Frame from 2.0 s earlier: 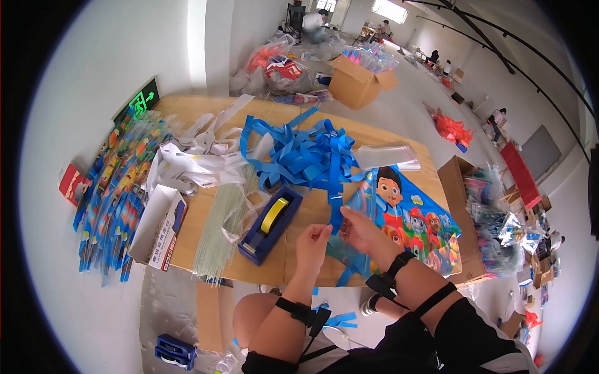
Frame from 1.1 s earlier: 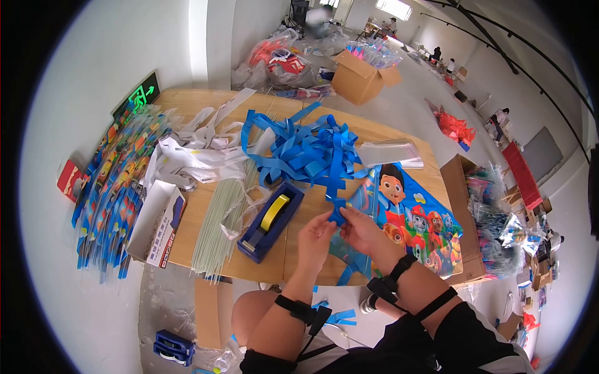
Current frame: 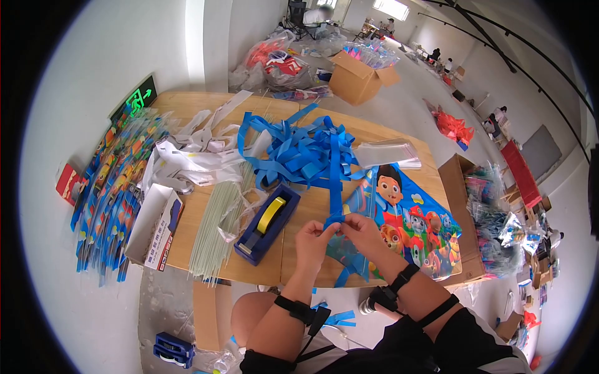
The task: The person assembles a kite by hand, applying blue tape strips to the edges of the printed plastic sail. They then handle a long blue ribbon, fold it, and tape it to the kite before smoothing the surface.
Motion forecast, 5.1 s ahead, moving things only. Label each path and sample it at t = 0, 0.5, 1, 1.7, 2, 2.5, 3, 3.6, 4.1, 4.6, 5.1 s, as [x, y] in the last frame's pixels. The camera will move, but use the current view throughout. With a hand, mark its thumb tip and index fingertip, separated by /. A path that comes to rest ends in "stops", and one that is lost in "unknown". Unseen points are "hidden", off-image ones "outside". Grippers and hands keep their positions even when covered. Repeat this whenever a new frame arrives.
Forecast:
long blue ribbon: [335, 217] [336, 214] [336, 215] [334, 114] [361, 214] [415, 220] [452, 295] [466, 348] [489, 324] [467, 323] [465, 317]
left hand: [337, 225]/[329, 230] [334, 222]/[335, 221] [335, 226]/[332, 232] [337, 235]/[334, 241] [359, 262]/[355, 261] [369, 277]/[364, 283] [364, 225]/[377, 225] [339, 148]/[326, 140] [466, 366]/[471, 333] [440, 342]/[438, 317] [441, 338]/[444, 329]
right hand: [341, 226]/[335, 220] [347, 216]/[340, 218] [346, 216]/[343, 221] [350, 93]/[347, 81] [368, 206]/[367, 214] [417, 204]/[400, 209] [475, 323]/[463, 328] [516, 365]/[507, 367] [509, 290]/[506, 270] [492, 282]/[489, 267] [497, 293]/[495, 272]

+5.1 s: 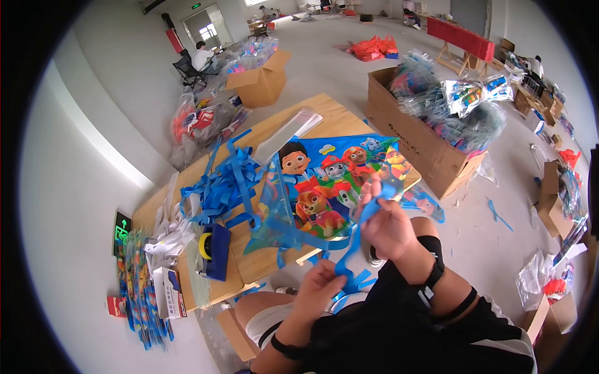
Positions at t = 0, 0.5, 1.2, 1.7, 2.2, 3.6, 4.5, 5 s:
long blue ribbon: [354, 248] [307, 290] [307, 301] [339, 284] [435, 276] [346, 251] [346, 257] [344, 255]
left hand: [343, 279]/[340, 269] [267, 292]/[258, 267] [299, 305]/[286, 259] [322, 272]/[315, 246] [333, 287]/[341, 283] [312, 283]/[310, 265] [195, 257]/[206, 267] [195, 265]/[198, 271]
right hand: [381, 202]/[374, 178] [401, 267]/[394, 269] [306, 293]/[301, 294] [349, 277]/[351, 273] [567, 175]/[555, 160] [341, 228]/[346, 225] [369, 261]/[370, 258] [359, 260]/[361, 259]

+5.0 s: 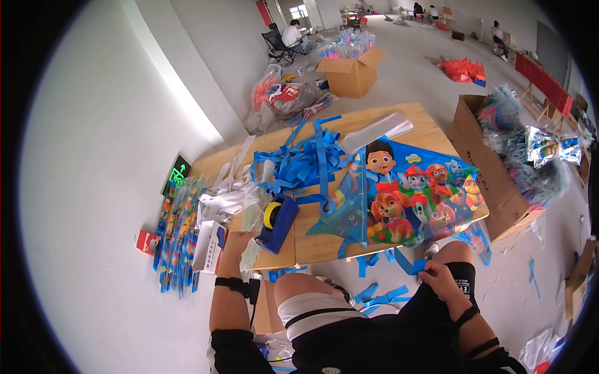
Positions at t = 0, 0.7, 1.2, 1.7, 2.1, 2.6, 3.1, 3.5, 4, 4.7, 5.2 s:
long blue ribbon: [406, 266] [405, 275] [393, 277] [396, 291] [390, 292] [390, 285] [397, 285] [394, 285] [394, 284] [392, 283] [390, 287]
left hand: [255, 230]/[254, 236] [254, 254]/[250, 253] [356, 270]/[382, 269] [385, 283]/[382, 264] [378, 276]/[376, 265] [382, 282]/[376, 250] [355, 264]/[380, 268] [356, 261]/[379, 268] [354, 262]/[381, 269] [355, 262]/[380, 267] [367, 270]/[373, 266]
right hand: [418, 275]/[420, 274] [417, 282]/[419, 279] [395, 288]/[396, 280] [399, 299]/[394, 294] [396, 299]/[399, 293] [395, 293]/[397, 288] [398, 282]/[402, 285] [396, 282]/[400, 286] [396, 282]/[399, 286] [395, 284]/[398, 287] [394, 288]/[397, 291]

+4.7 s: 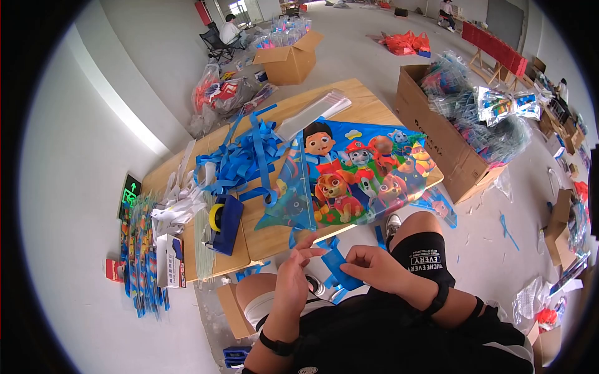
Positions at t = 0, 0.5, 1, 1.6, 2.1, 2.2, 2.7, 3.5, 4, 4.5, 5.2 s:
long blue ribbon: [340, 267] [338, 271] [355, 251] [370, 219] [371, 212] stops
left hand: [293, 252]/[322, 253] [307, 258]/[314, 253] [335, 242]/[331, 239] [340, 216]/[338, 214] [341, 216]/[339, 214] [341, 217]/[339, 215] [342, 215]/[337, 213] [341, 214]/[337, 212] [340, 216]/[335, 214] stops
right hand: [343, 267]/[348, 270] [343, 272]/[348, 274] [347, 259]/[350, 262] [347, 240]/[354, 229] [342, 239]/[348, 232] [341, 240]/[348, 232] [346, 238]/[350, 242] [345, 239]/[349, 245] stops

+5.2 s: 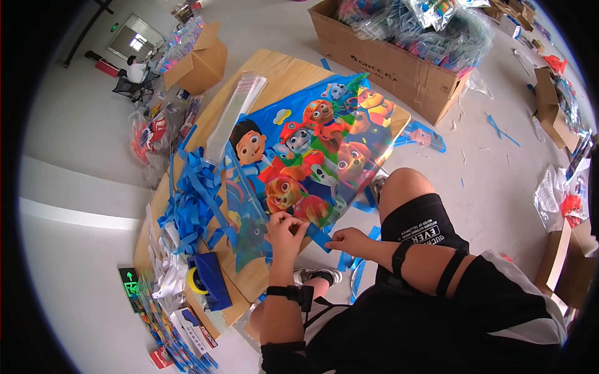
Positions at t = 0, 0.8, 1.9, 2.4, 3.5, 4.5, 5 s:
long blue ribbon: [320, 237] [321, 242] [327, 285] [327, 285] hidden hidden hidden
long blue ribbon: hidden hidden hidden hidden [235, 257] [240, 266] [254, 270]
left hand: [308, 226]/[301, 226] [299, 224]/[291, 220] [328, 218]/[311, 199] [311, 255]/[316, 247] [250, 261]/[250, 253] [240, 266]/[243, 259] [249, 266]/[254, 267]
right hand: [325, 247]/[335, 249] [326, 247]/[334, 247] [342, 245]/[340, 244] [345, 252]/[342, 253] [236, 259]/[225, 255] [291, 292]/[276, 297] [282, 282]/[264, 274]

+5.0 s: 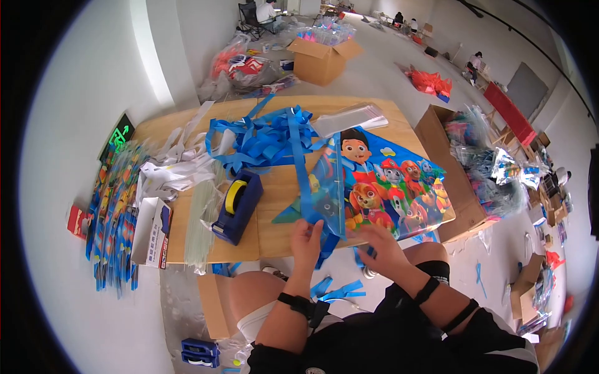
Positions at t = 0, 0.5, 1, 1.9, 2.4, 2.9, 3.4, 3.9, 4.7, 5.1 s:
long blue ribbon: [318, 229] [338, 233] [342, 234] [339, 229] [353, 231] [395, 223] [387, 206] [391, 206] [392, 207] [483, 222]
left hand: [320, 223]/[318, 228] [338, 229]/[336, 231] [333, 225]/[337, 230] [345, 235]/[337, 215] [337, 231]/[326, 217] [264, 194]/[247, 185] [300, 188]/[300, 171] [328, 178]/[324, 172] [237, 131]/[228, 130] [364, 193]/[370, 211]
right hand: [361, 250]/[356, 233] [348, 230]/[349, 228] [350, 231]/[351, 228] [352, 237]/[349, 224] [367, 220]/[371, 217] [454, 213]/[454, 213] [450, 242]/[452, 242] [439, 246]/[442, 243] [448, 240]/[452, 238] [555, 249]/[550, 251]

